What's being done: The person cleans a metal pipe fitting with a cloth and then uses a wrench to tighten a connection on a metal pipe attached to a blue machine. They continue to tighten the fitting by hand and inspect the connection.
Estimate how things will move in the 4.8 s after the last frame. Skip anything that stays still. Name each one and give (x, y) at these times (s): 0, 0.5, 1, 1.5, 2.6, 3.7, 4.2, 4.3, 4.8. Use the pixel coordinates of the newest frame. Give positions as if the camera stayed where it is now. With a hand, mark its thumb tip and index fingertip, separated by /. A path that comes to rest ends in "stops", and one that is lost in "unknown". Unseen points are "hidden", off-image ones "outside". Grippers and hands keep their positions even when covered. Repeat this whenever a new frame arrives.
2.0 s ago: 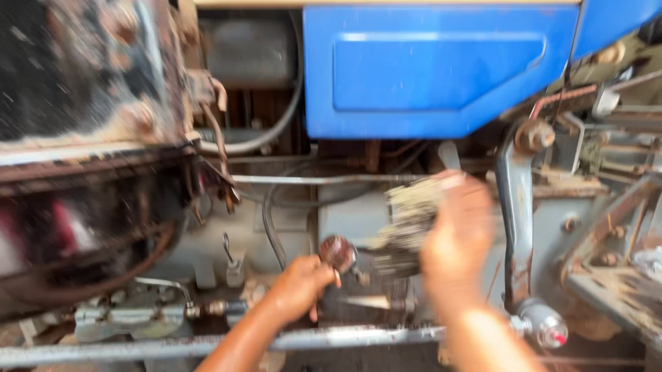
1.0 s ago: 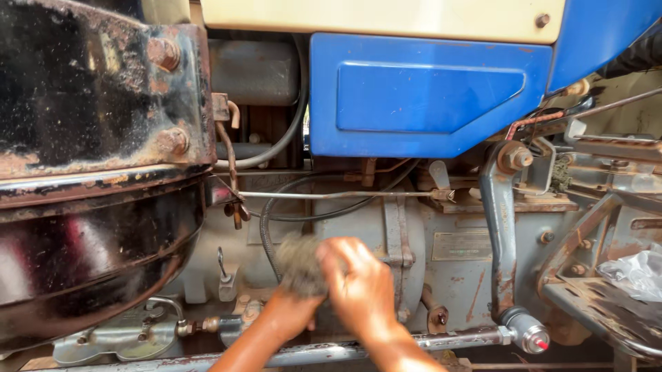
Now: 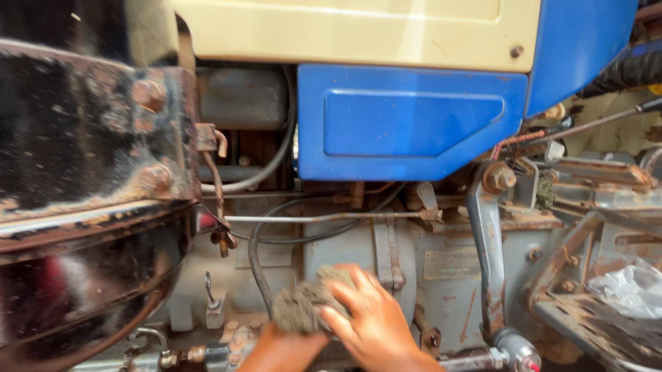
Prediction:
dirty grey-green rag: (308, 302) (289, 281) (369, 247) (384, 271) (321, 251) (350, 245) (332, 240) (330, 242) (349, 247)
metal ball-joint fitting with nut: (341, 295) (345, 296) (348, 298) (380, 263) hidden outside (323, 352) (320, 341) (332, 345)
left hand: (336, 329)/(338, 303) (338, 313)/(329, 307) (341, 317)/(343, 317) (279, 263)/(316, 269) (363, 310)/(364, 308) (360, 284)/(368, 310) (318, 285)/(333, 324) (307, 285)/(323, 317) (318, 294)/(333, 327)
right hand: (327, 310)/(326, 291) (319, 296)/(317, 282) (385, 267)/(368, 252) (394, 286)/(382, 279) (348, 339)/(354, 295) (380, 293)/(365, 286) (353, 316)/(364, 314) (346, 326)/(349, 316) (377, 343)/(362, 330)

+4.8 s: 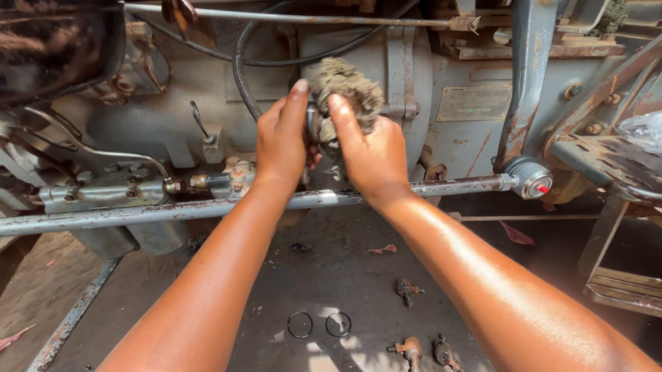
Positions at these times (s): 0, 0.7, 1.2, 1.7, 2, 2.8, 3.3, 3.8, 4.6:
dirty grey-green rag: (346, 93) (353, 370) stops
metal ball-joint fitting with nut: (313, 124) (312, 123) (319, 124) (323, 119) (316, 121) (333, 126) (356, 121) (374, 142) (375, 138)
left hand: (302, 86)/(315, 116) (297, 85)/(311, 117) (302, 85)/(315, 116) (309, 80)/(313, 112) (297, 85)/(305, 118) (326, 93)/(324, 120) (345, 85)/(343, 115) (373, 106)/(370, 131) (364, 115)/(362, 138)
right hand: (337, 109)/(336, 121) (352, 299)/(343, 256) (345, 83)/(350, 117) (347, 106)/(354, 136) (350, 111)/(346, 132) (362, 115)/(353, 140) (386, 121)/(376, 136) (393, 136)/(390, 149) (395, 138)/(392, 155)

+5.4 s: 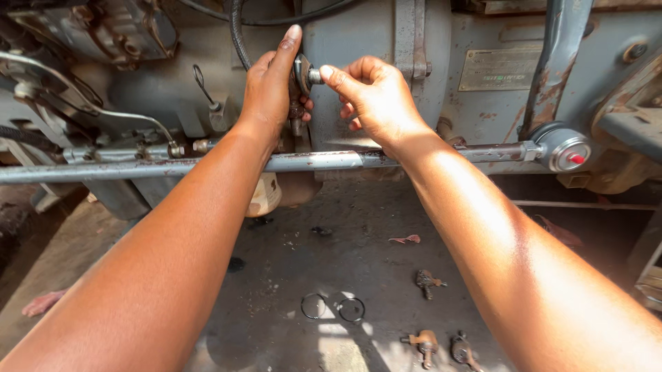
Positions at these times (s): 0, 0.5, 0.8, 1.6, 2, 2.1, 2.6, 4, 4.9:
metal ball-joint fitting with nut: (305, 76) (300, 81) (300, 81) (309, 87) (311, 86) (302, 81) (310, 85) (304, 85) (312, 92)
left hand: (292, 32)/(301, 70) (287, 47)/(295, 76) (286, 52)/(296, 75) (299, 46)/(300, 79) (298, 43)/(301, 77) (292, 42)/(298, 76) (302, 51)/(309, 80) (295, 51)/(306, 79) (304, 60)/(312, 87)
right hand: (324, 69)/(337, 89) (326, 77)/(328, 90) (328, 80)/(332, 92) (319, 89)/(332, 88) (327, 76)/(333, 101) (318, 86)/(337, 98) (327, 71)/(345, 109) (320, 90)/(338, 110) (322, 101)/(338, 92)

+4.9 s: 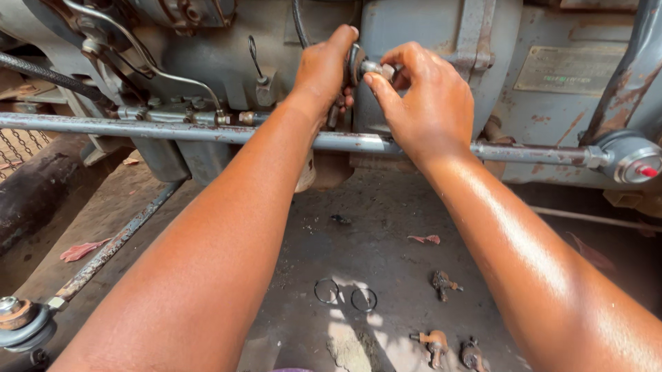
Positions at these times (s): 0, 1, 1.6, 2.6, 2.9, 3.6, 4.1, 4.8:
metal ball-joint fitting with nut: (358, 66) (364, 69) (365, 67) (375, 83) (378, 83) (371, 78) (380, 91) (374, 84)
left hand: (353, 25)/(357, 62) (362, 28)/(362, 62) (358, 19)/(361, 59) (375, 40)/(366, 67) (380, 43)/(370, 67) (366, 34)/(362, 68) (378, 53)/(369, 76) (371, 42)/(369, 77)
right hand: (370, 77)/(391, 69) (375, 80)/(388, 110) (368, 89)/(397, 96) (368, 110)/(386, 125) (356, 119)/(382, 138) (365, 103)/(392, 107) (365, 119)/(389, 136) (373, 109)/(389, 114)

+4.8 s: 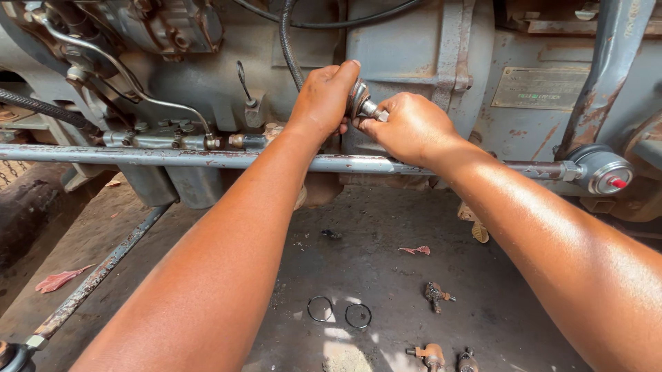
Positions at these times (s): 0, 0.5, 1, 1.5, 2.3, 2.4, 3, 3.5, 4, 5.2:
metal ball-joint fitting with nut: (360, 101) (361, 100) (360, 100) (367, 104) (346, 86) (346, 87) (368, 93) (351, 83) (371, 90) (377, 80)
left hand: (356, 60)/(354, 94) (357, 57)/(356, 91) (354, 59)/(352, 93) (365, 59)/(359, 93) (333, 39)/(345, 76) (334, 39)/(345, 77) (400, 69)/(381, 77) (356, 36)/(361, 68) (397, 67)/(373, 83) (403, 81)/(365, 73)
right hand: (361, 127)/(376, 131) (349, 131)/(378, 147) (351, 125)/(373, 120) (362, 125)/(378, 138) (355, 106)/(376, 105) (355, 106)/(378, 110) (399, 69)/(395, 90) (367, 93)/(360, 118) (362, 138)/(373, 138) (365, 112)/(362, 107)

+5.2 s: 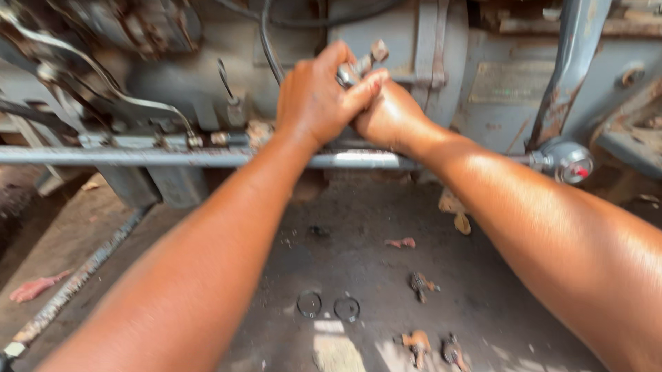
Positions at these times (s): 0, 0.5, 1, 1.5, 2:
metal ball-joint fitting with nut: (358, 77) (355, 81) (341, 78) (349, 87) (353, 83)
left hand: (382, 79)/(346, 71) (375, 76)/(351, 73) (348, 46)/(332, 67) (370, 75)/(343, 80) (373, 71)/(347, 76)
right hand: (348, 108)/(344, 104) (343, 118)/(346, 110) (345, 100)/(359, 85) (360, 113)/(373, 113) (355, 109)/(371, 106)

